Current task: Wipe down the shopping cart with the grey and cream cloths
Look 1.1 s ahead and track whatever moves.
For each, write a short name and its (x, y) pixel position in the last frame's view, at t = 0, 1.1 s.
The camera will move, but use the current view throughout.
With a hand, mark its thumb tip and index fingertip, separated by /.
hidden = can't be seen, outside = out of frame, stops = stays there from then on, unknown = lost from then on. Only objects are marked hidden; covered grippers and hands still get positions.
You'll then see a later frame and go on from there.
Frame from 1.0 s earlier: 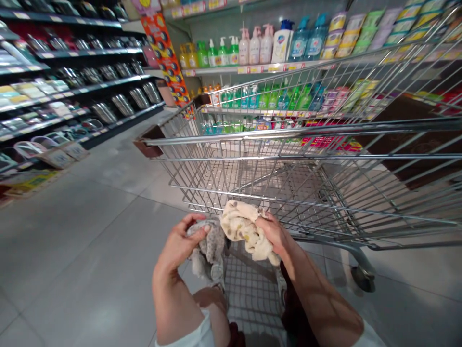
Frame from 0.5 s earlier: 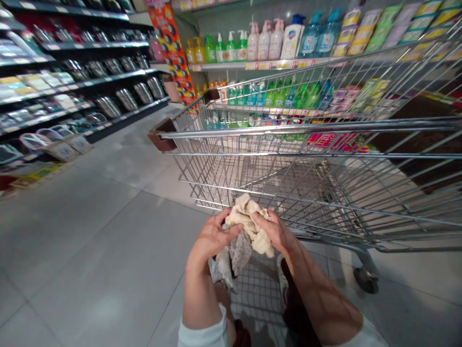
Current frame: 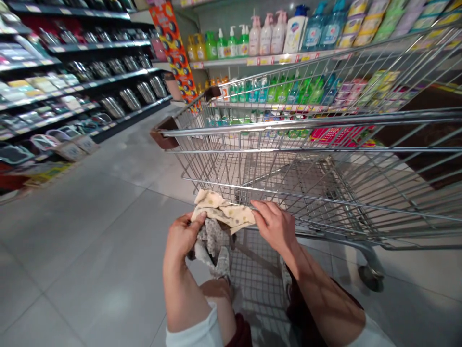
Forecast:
grey cloth: (209, 243) (223, 260)
cream cloth: (224, 211) (246, 215)
left hand: (208, 213)/(204, 217) (235, 228)/(232, 207)
right hand: (255, 212)/(250, 204) (245, 219)/(252, 198)

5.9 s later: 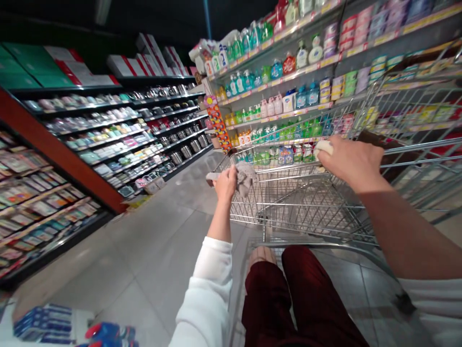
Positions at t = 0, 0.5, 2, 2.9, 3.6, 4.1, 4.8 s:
grey cloth: (240, 177) (232, 179) (246, 182) (258, 191) (260, 179) (264, 170) (266, 173)
cream cloth: (323, 149) (320, 150) (308, 151) (306, 152) (282, 155) (286, 179) (306, 153)
left hand: (229, 167)/(231, 173) (235, 182)/(231, 173) (244, 180)/(240, 173) (262, 201)/(265, 195) (257, 160)/(258, 167) stops
right hand: (320, 149)/(332, 148) (317, 150)/(327, 150) (308, 154)/(318, 151) (306, 154)/(312, 151) (284, 173)/(268, 159) (282, 197)/(271, 193) (304, 174)/(287, 157)

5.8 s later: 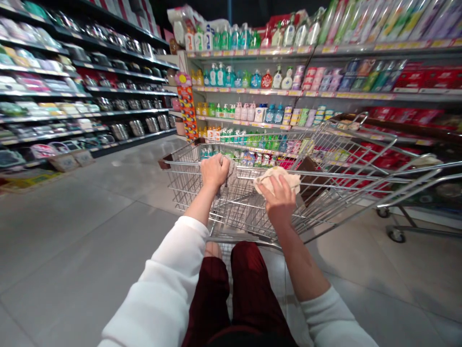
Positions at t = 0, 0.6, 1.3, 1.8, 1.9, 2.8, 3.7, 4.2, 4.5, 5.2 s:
grey cloth: (229, 174) (231, 174) (229, 172) (229, 172) (229, 172) (229, 172) (268, 178) (272, 180) (272, 178) (276, 176)
cream cloth: (277, 180) (273, 200) (271, 210) (334, 163) (327, 167) (342, 183) (321, 163) (317, 162) (320, 174) (309, 199)
left hand: (224, 158)/(224, 165) (225, 158)/(224, 165) (225, 158)/(224, 164) (224, 158)/(224, 164) (224, 158)/(224, 164) (224, 159)/(224, 165) (264, 160)/(259, 167) (272, 160)/(266, 167) stops
right hand: (273, 193)/(262, 183) (281, 211)/(266, 201) (272, 219)/(260, 213) (329, 182)/(324, 161) (324, 184)/(316, 164) (337, 201)/(335, 181) (331, 173)/(317, 163) (315, 169)/(312, 166) (304, 186)/(300, 178) (304, 207)/(302, 199)

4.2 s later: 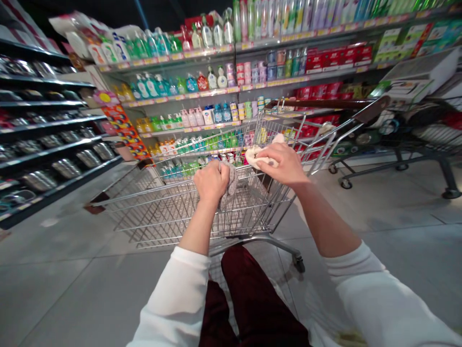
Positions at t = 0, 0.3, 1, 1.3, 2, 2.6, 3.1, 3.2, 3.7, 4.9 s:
cream cloth: (260, 154) (267, 163) (267, 188) (283, 171) (259, 208) (295, 183) (284, 202) (304, 185) (298, 191) (278, 208)
right hand: (259, 161)/(259, 158) (258, 179)/(254, 172) (265, 198)/(261, 191) (275, 180)/(270, 169) (262, 215)/(256, 210) (282, 192)/(283, 185) (282, 204)/(282, 198) (294, 192)/(300, 184) (284, 199)/(285, 193) (272, 214)/(273, 209)

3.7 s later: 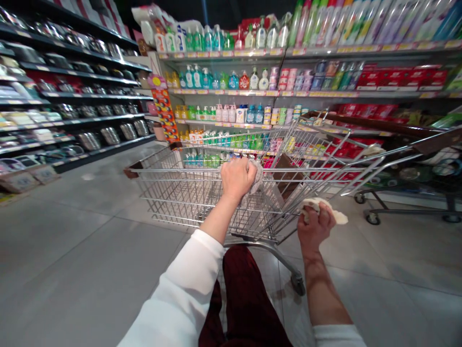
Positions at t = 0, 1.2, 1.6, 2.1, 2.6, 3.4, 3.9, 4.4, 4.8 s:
cream cloth: (321, 210) (294, 221) (279, 237) (290, 226) (277, 215) (255, 234) (258, 220) (252, 231) (304, 190)
right hand: (304, 214)/(306, 209) (286, 226)/(288, 221) (276, 243)/(272, 236) (283, 231)/(288, 224) (268, 222)/(266, 217) (256, 243)/(247, 238) (257, 228)/(249, 223) (250, 241)/(241, 236) (285, 201)/(288, 190)

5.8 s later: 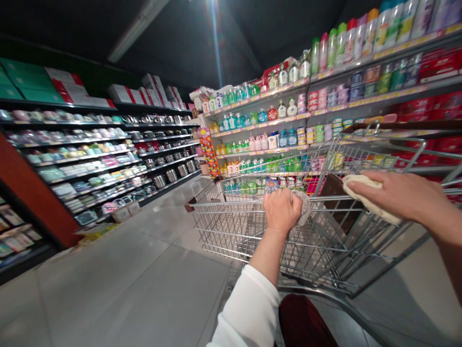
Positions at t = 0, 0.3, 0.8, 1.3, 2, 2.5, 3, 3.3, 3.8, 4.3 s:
grey cloth: (302, 206) (294, 208) (259, 213) (335, 207) (256, 214) (218, 224) (219, 223) (244, 218) (350, 205) (320, 207)
cream cloth: (367, 195) (367, 195) (360, 195) (355, 193) (371, 187) (402, 177) (396, 177) (391, 177) (386, 181) (383, 182)
left hand: (292, 195)/(291, 201) (282, 197)/(281, 201) (249, 195)/(250, 202) (324, 189)/(319, 195) (252, 196)/(251, 204) (215, 209)/(215, 217) (213, 207)/(214, 215) (241, 198)/(239, 209) (363, 190)/(337, 192) (321, 194)/(306, 197)
right hand: (343, 187)/(362, 177) (347, 190)/(365, 176) (341, 185)/(359, 184) (342, 183)/(351, 186) (355, 177)/(364, 176) (386, 170)/(401, 166) (389, 170)/(399, 173) (383, 169)/(391, 172) (380, 172)/(391, 177) (378, 177)/(394, 183)

